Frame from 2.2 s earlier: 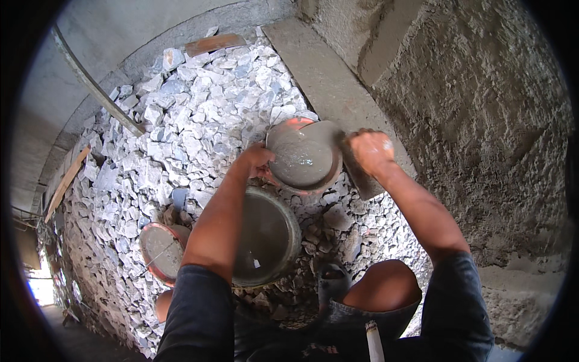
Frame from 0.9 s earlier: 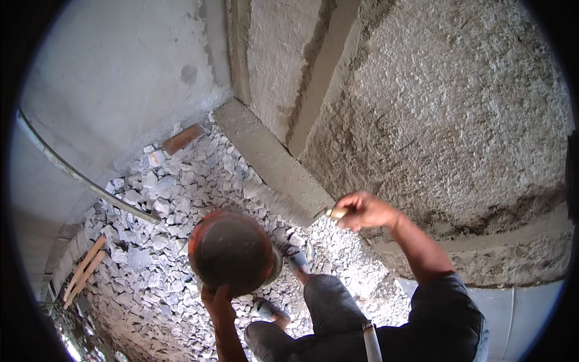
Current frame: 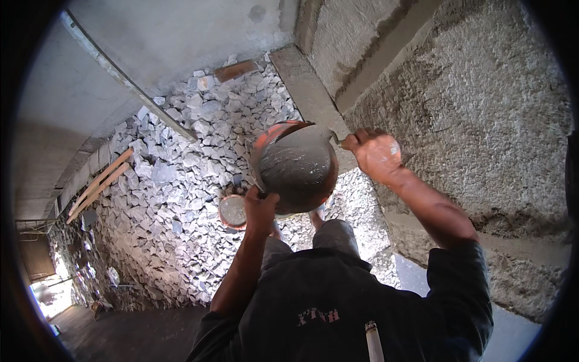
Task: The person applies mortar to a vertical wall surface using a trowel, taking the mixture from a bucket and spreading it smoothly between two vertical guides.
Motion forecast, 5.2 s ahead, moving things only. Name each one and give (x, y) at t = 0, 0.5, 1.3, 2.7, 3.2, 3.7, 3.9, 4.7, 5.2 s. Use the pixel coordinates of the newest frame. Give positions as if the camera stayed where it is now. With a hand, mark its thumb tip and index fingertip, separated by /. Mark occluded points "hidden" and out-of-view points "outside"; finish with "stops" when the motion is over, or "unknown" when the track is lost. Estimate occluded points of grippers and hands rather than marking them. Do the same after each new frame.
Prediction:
orange mortar bucket: (294, 167) (284, 161) (299, 151) (292, 157) (295, 147) (311, 149) (312, 148) (288, 158) (308, 159)
steel trowel with wooden handle: (320, 140) (301, 180) (436, 85) (313, 176) (414, 102) (406, 96) (345, 127) (313, 174) (448, 106)
left hand: (274, 195)/(274, 186) (268, 190)/(266, 180) (282, 183)/(277, 172) (271, 188)/(270, 181) (278, 183)/(271, 173) (295, 180)/(289, 170) (293, 177)/(292, 169) (265, 193)/(262, 179) (289, 191)/(284, 176)
right hand: (358, 150)/(356, 145) (332, 194)/(335, 188) (457, 108)/(451, 107) (351, 195)/(351, 186) (447, 121)/(440, 116) (450, 126)/(451, 119) (386, 144)/(386, 140) (354, 196)/(352, 185) (478, 136)/(469, 130)

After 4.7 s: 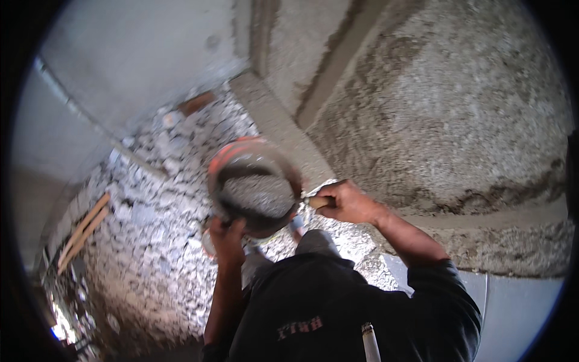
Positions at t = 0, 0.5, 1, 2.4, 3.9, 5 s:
orange mortar bucket: (255, 186) (274, 184) (290, 181) (273, 209) (259, 232) (275, 203)
steel trowel with wooden handle: (280, 198) (402, 106) (332, 152) (359, 169) (273, 247) (330, 201)
left hand: (239, 223)/(235, 210) (261, 217)/(254, 205) (275, 212)/(270, 202) (263, 242)/(256, 230) (246, 262)/(244, 251) (263, 246)/(257, 238)
right hand: (322, 212)/(318, 201) (436, 129)/(427, 124) (374, 164)/(372, 160) (387, 182)/(381, 180) (300, 257)/(300, 249) (378, 211)/(371, 200)

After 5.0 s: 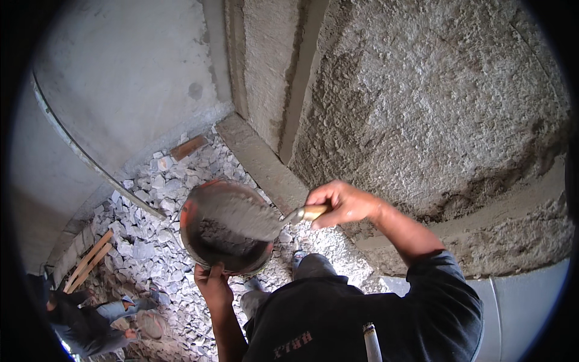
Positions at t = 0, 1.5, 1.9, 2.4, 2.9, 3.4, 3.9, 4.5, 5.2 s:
orange mortar bucket: (228, 227) (229, 251) (224, 250) (222, 252) (222, 248) (231, 267) (223, 248) (234, 264) (230, 262)
steel trowel with wooden handle: (264, 220) (247, 245) (229, 250) (241, 259) (229, 239) (255, 272) (233, 252) (254, 267) (232, 261)
left hand: (220, 265)/(214, 257) (221, 275)/(218, 268) (216, 276)/(212, 267) (218, 279)/(215, 270) (215, 274)/(213, 268) (222, 288)/(218, 289) (214, 274)/(213, 267) (226, 287)/(225, 281) (222, 285)/(222, 277)
right hand: (316, 227)/(308, 217) (280, 250)/(292, 248) (255, 243)/(252, 235) (255, 265)/(264, 258) (250, 229)/(253, 225) (270, 279)/(284, 275) (261, 258)/(266, 256) (266, 267)/(274, 263) (255, 262)/(252, 257)

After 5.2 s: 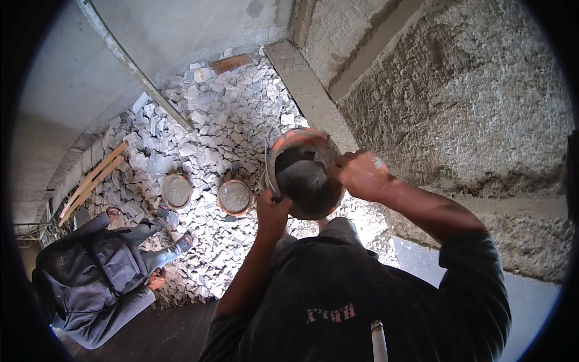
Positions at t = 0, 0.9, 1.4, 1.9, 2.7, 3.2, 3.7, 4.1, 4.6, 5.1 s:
orange mortar bucket: (306, 174) (301, 177) (315, 171) (316, 173) (315, 173) (309, 168) (313, 154) (317, 145) (329, 150) (351, 143)
steel trowel with wooden handle: (313, 173) (317, 195) (336, 178) (336, 172) (342, 173) (321, 185) (332, 161) (359, 140) (483, 44) (399, 128)
left hand: (290, 200)/(290, 191) (284, 207)/(285, 199) (297, 197)/(297, 191) (298, 199)/(297, 194) (292, 196)/(293, 187) (288, 195)/(289, 186) (290, 181)/(287, 172) (295, 176)/(287, 167) (316, 184)/(309, 175) (334, 169)/(330, 162)
right hand: (342, 177)/(338, 171) (336, 203)/(337, 207) (362, 183)/(362, 182) (360, 180)/(357, 176) (368, 174)/(369, 167) (343, 200)/(344, 191) (362, 188)/(366, 184) (396, 168)/(395, 152) (490, 66)/(487, 69) (429, 142)/(430, 142)

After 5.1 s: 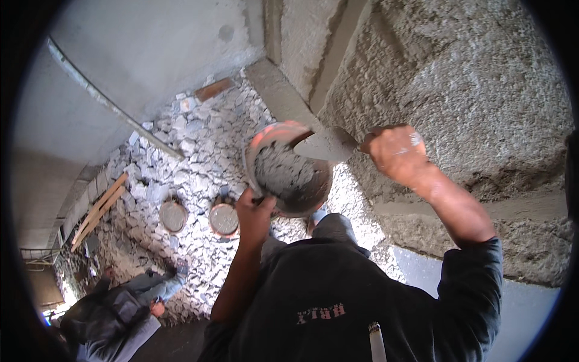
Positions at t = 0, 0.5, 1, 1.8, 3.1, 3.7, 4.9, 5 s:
orange mortar bucket: (289, 169) (254, 183) (252, 164) (280, 146) (261, 162) (280, 159) (238, 194) (241, 192)
steel trowel with wooden handle: (337, 146) (277, 204) (274, 170) outside (283, 173) (419, 44) outside outside
left hand: (273, 198)/(270, 191) (238, 211)/(238, 204) (234, 195)/(231, 187) (266, 180)/(259, 173) (239, 194)/(235, 184) (263, 194)/(257, 191) (228, 226)/(222, 217) (230, 225)/(224, 216)
right hand: (376, 155)/(379, 154) (296, 218)/(294, 207) (310, 197)/(312, 188) (482, 17)/(479, 21) (322, 197)/(324, 191) (441, 74)/(437, 77) (461, 18)/(463, 19) (461, 21)/(464, 21)

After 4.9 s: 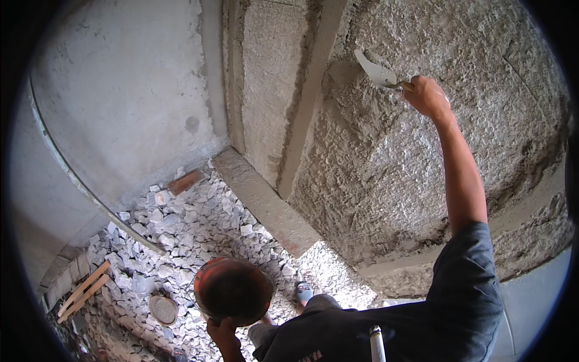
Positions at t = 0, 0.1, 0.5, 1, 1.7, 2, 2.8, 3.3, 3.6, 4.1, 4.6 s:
orange mortar bucket: (233, 291) (235, 290) (239, 300) (242, 303) (235, 293) (236, 294) (232, 310) (233, 305) (230, 306) (232, 277) (245, 269)
steel trowel with wooden handle: (384, 77) (381, 79) (288, 161) (343, 120) (395, 117) (375, 113) (347, 112) (345, 93) (379, 59) (255, 275) (253, 258)
left hand: (229, 320)/(221, 313) (231, 319)/(223, 311) (237, 327)/(234, 321) (243, 329)/(239, 326) (231, 319)/(228, 313) (232, 320)/(229, 316) (234, 336)/(228, 332) (231, 331)/(225, 325) (227, 330)/(223, 324) (220, 304)/(217, 297) (232, 293)/(231, 286)
right hand: (410, 88)/(412, 88) (410, 96)/(413, 94) (328, 178)/(324, 173) (366, 132)/(367, 134) (415, 140)/(421, 141) (405, 132)/(405, 137) (368, 135)/(371, 133) (365, 101)/(371, 102) (401, 84)/(410, 82) (291, 279)/(299, 272) (287, 265)/(290, 259)

